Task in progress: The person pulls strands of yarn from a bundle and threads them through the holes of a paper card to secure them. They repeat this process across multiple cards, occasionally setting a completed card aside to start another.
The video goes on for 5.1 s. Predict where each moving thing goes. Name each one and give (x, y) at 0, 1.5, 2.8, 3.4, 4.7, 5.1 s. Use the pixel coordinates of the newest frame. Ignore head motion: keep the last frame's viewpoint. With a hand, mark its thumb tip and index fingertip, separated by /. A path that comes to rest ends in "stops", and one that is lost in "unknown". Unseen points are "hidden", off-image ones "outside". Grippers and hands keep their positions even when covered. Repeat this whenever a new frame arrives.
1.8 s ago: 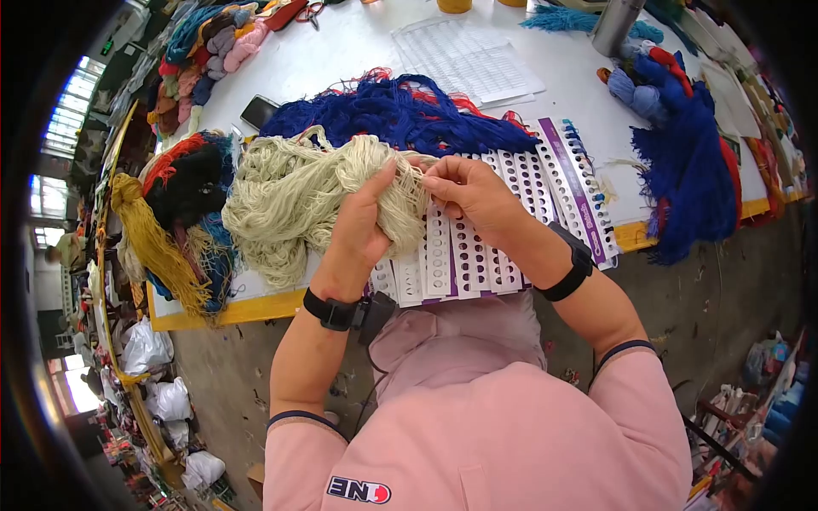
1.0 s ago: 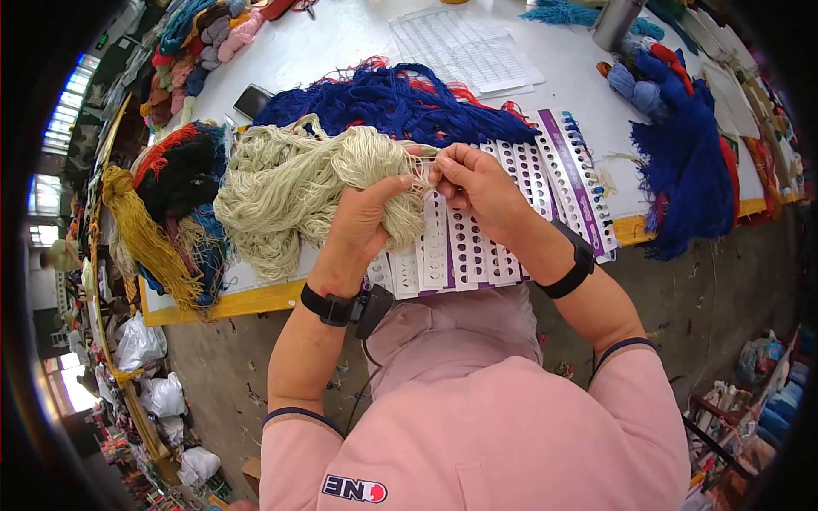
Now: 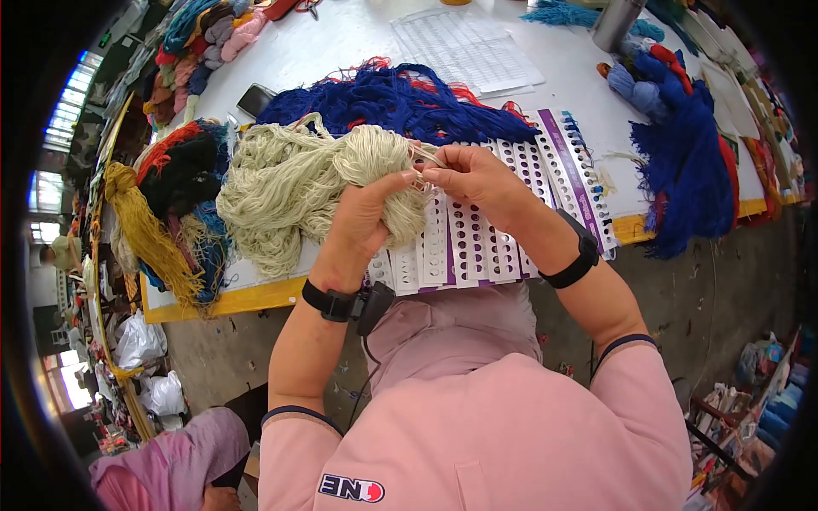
cream yarn bundle: (314, 189) (314, 189) (314, 186) (333, 187) (313, 191) (310, 183)
left hand: (411, 173)/(410, 151) (410, 175)/(411, 151) (408, 171)/(404, 146) (414, 173)/(410, 151) (366, 170)/(384, 145) (367, 168)/(382, 139)
right hand: (424, 173)/(430, 179) (430, 169)/(429, 174) (425, 176)/(421, 178) (428, 173)/(424, 179) (426, 192)/(435, 201) (429, 186)/(437, 202)

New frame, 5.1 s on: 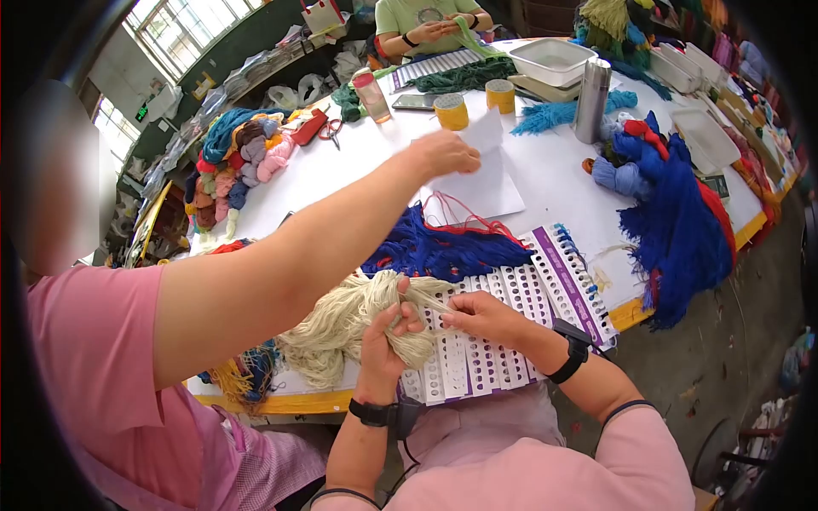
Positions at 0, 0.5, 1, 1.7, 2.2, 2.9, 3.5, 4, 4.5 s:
cream yarn bundle: (351, 319) (354, 313) (357, 312) (303, 319) (320, 299) (358, 300) (363, 298) stops
small bunch of cream yarn strands: (432, 305) (434, 304) (432, 304) (476, 287) (664, 269) (596, 262) (599, 260) (603, 261) (601, 268)
white and purple punched card: (479, 355) (479, 355) (479, 355) (479, 355) (479, 355) (490, 336) stops
left hand: (395, 308)/(405, 282) (395, 307)/(406, 281) (394, 307)/(404, 281) (208, 296)/(214, 294) (317, 258)/(325, 246) (474, 283)/(472, 287) (477, 292)/(470, 291) (466, 284)/(467, 283) (467, 284)/(466, 286)
right hand: (444, 319)/(452, 330) (445, 319)/(452, 328) (444, 320)/(450, 328) (628, 214)/(630, 233) (593, 230)/(589, 238) (495, 272)/(493, 278) (490, 277)/(494, 282) (485, 285)/(490, 281) (484, 288)/(489, 283)

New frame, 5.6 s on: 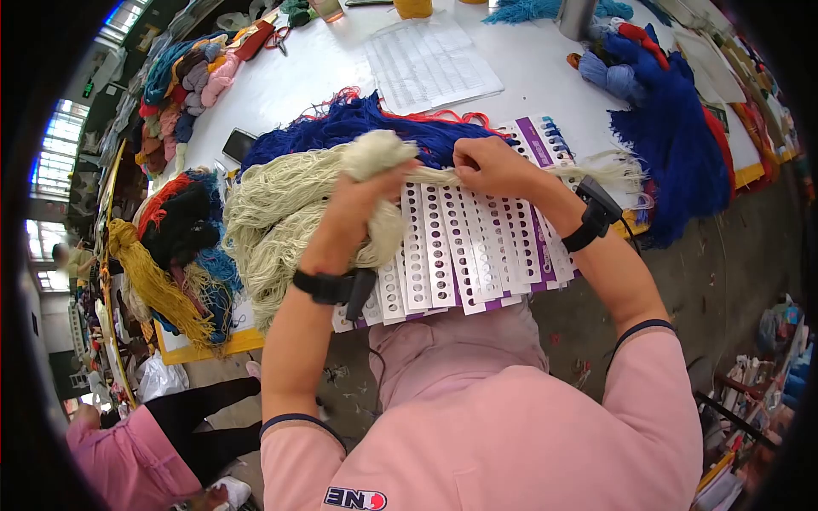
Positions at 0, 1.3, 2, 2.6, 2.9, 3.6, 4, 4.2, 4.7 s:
cream yarn bundle: (297, 208) (263, 229) (207, 204) (241, 231) (238, 234) (238, 232) (252, 228) (250, 219) (257, 223)
small bunch of cream yarn strands: (562, 172) hidden (241, 143) hidden hidden hidden hidden hidden hidden
white and purple punched card: (463, 245) hidden (431, 259) (428, 255) (430, 255) (431, 257) (442, 250) (449, 245) hidden
left hand: (402, 171)/(404, 150) (395, 190)/(408, 185) (125, 152)/(125, 160) (298, 177)/(312, 180) (293, 182)/(304, 185) (292, 184)/(304, 186) (296, 192)/(314, 184) (283, 191)/(297, 191) (296, 191)/(311, 186)
right hand: (460, 171)/(464, 169) (441, 179)/(444, 172) (451, 195)/(445, 176) (451, 186)/(450, 177) (450, 183)/(449, 178) (448, 187)/(448, 179) (444, 185)/(445, 178) (444, 186)/(442, 176) (466, 98)/(468, 95)

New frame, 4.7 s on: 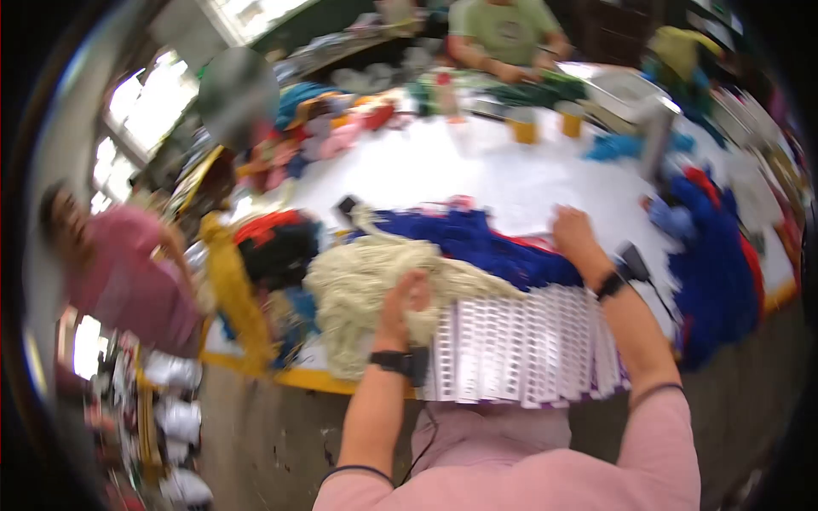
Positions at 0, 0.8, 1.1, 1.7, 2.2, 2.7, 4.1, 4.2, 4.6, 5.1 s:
cream yarn bundle: (368, 287) (353, 292) stops

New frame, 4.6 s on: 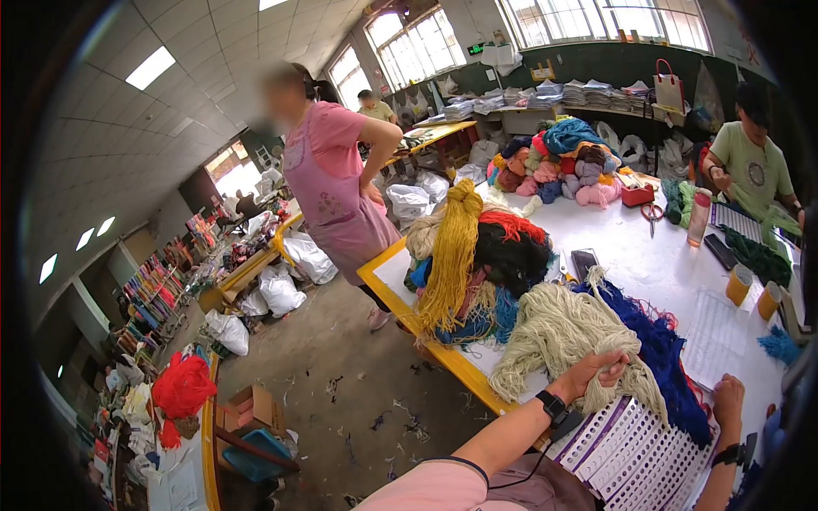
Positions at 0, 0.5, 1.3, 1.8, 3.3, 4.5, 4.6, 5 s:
cream yarn bundle: (569, 335) (569, 335) (596, 347) (594, 350) (570, 321) (571, 341) stops
left hand: (619, 351)/(626, 362) (619, 352)/(625, 362) (617, 348)/(625, 358) (617, 347)/(625, 358) (538, 215)/(562, 200) (640, 378)/(649, 372) (639, 377)/(648, 371) (638, 379)/(632, 390)
right hand: (721, 392)/(720, 395) (720, 391)/(720, 394) (720, 395)/(717, 394) (718, 401)/(725, 390) (599, 481)/(611, 456) unknown

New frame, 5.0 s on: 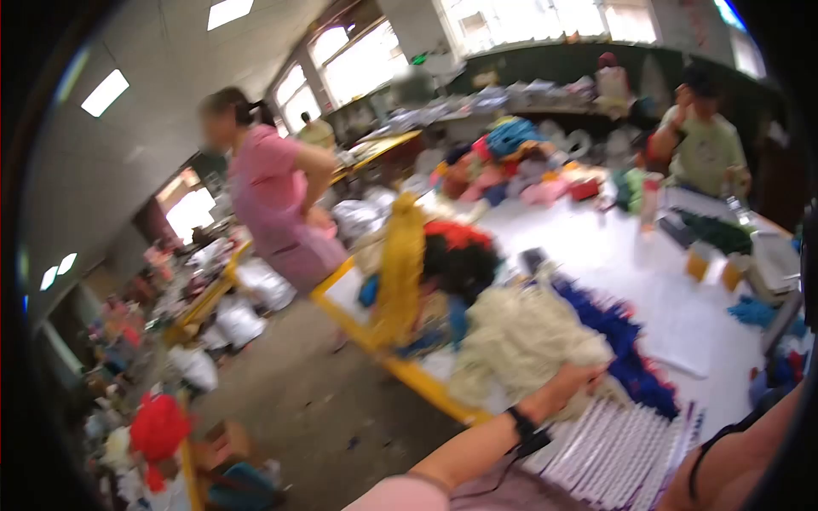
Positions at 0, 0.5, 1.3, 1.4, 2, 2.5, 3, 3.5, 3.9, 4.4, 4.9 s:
cream yarn bundle: (527, 339) (561, 323) (563, 332) (558, 342) (556, 352) (565, 347) (562, 352) (560, 350) (532, 350) (532, 344) (533, 343)
left hand: (602, 368)/(598, 380) (604, 366)/(610, 371) (625, 359)/(631, 353) (629, 380)/(632, 374) (621, 405)/(620, 400) (626, 371)/(632, 370) (612, 383)/(622, 386) (608, 382)/(619, 385) (608, 397)/(620, 400) (609, 392)/(622, 398) (611, 390)/(622, 396)

